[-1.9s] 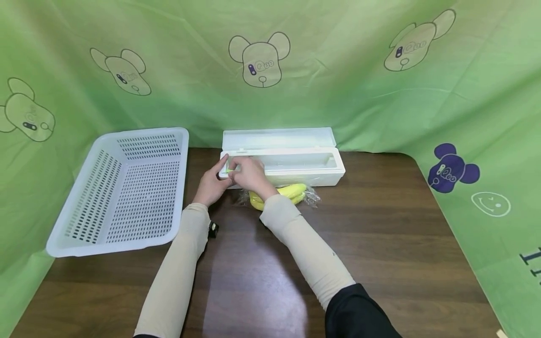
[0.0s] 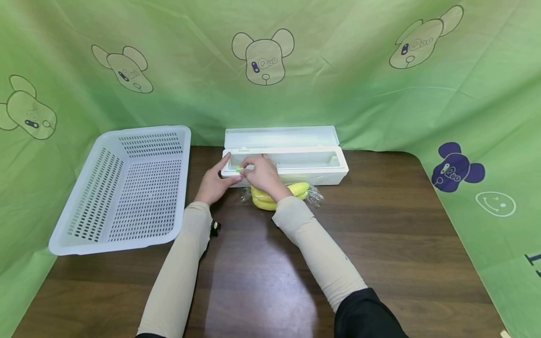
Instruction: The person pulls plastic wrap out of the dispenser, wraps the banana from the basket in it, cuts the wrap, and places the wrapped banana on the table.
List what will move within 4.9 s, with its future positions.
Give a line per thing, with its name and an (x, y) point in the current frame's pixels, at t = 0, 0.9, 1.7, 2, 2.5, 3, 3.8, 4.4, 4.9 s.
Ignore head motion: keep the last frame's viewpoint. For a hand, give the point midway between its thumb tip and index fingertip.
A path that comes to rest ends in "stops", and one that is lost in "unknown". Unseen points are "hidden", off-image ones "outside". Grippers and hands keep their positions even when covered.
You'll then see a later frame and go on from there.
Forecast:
small green slide cutter: (239, 169) (244, 169) (247, 170) (249, 169) (253, 169) (260, 168) (265, 168) stops
right hand: (254, 170) (259, 170) (262, 169) (264, 169) (268, 169) (276, 169) (281, 168) stops

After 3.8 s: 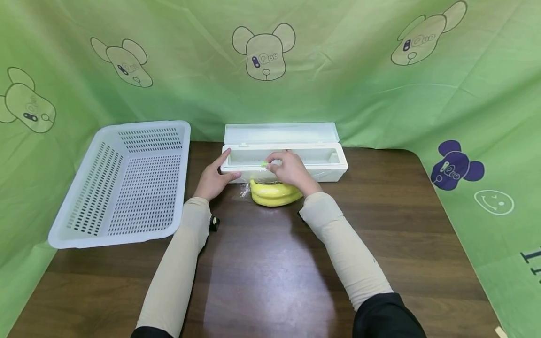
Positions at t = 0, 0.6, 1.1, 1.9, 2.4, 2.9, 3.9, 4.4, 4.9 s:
small green slide cutter: (265, 164) (267, 165) (268, 164) (273, 163) (278, 163) (281, 163) (288, 163) (293, 164) (294, 163)
right hand: (280, 165) (283, 166) (285, 165) (288, 164) (295, 165) (298, 165) (306, 165) (310, 164) (312, 164)

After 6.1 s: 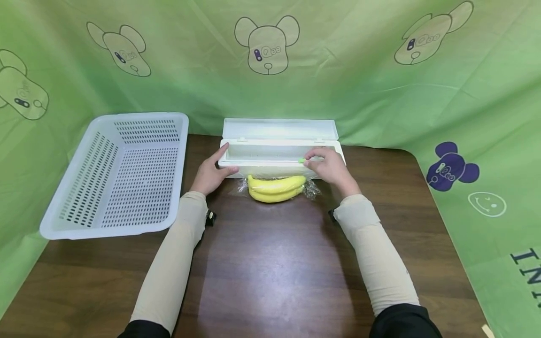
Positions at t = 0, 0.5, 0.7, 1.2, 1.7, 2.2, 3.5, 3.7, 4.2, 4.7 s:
small green slide cutter: (302, 161) (305, 161) (308, 161) (314, 161) (322, 160) (330, 161) (342, 162) stops
right hand: (319, 161) (323, 161) (325, 162) (333, 163) (340, 162) (348, 163) (353, 163) (349, 168) (352, 173) (352, 189)

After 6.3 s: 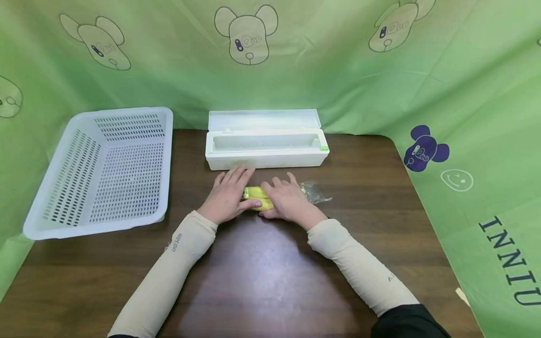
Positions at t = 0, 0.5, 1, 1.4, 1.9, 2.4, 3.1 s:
yellow bananas in clear plastic wrap: (261, 198) (270, 176) (262, 186) (263, 179) (261, 168) (253, 160) (251, 163)
left hand: (273, 184) (273, 164) unknown
right hand: (276, 200) (279, 183) (273, 188) (277, 181) (280, 170) (283, 151) (289, 146)

